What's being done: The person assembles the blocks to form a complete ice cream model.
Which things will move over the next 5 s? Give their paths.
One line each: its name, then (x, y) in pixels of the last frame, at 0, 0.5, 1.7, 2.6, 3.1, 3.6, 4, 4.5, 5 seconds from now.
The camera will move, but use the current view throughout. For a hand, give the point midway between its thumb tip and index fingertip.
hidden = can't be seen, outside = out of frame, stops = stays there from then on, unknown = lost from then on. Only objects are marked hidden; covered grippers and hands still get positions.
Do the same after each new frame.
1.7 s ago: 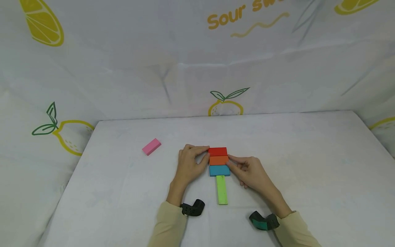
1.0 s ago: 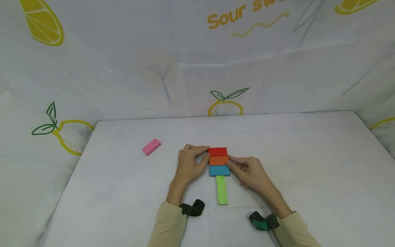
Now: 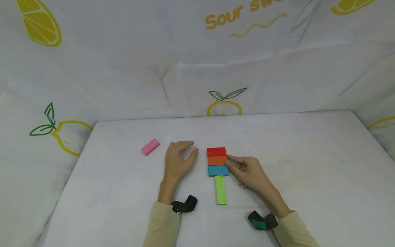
pink rectangular block: (150, 147) (150, 147) (150, 147) (151, 147) (154, 145) (154, 144) (158, 143) (167, 142) (181, 142)
left hand: (200, 147) (181, 143) (153, 145) (152, 149) (155, 148) (156, 147) (160, 145) (168, 144) (182, 144)

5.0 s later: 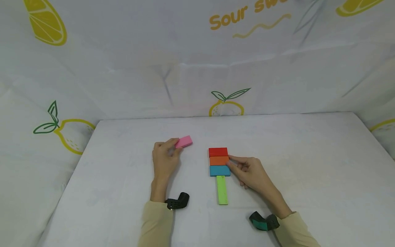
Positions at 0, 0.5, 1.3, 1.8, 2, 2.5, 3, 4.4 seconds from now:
pink rectangular block: (183, 142) (196, 144) (202, 144) (202, 144) (202, 144) (204, 144) (209, 144) (215, 144)
left hand: (184, 144) (197, 145) (202, 144) (197, 142) (198, 143) (201, 143) (205, 143) (211, 144)

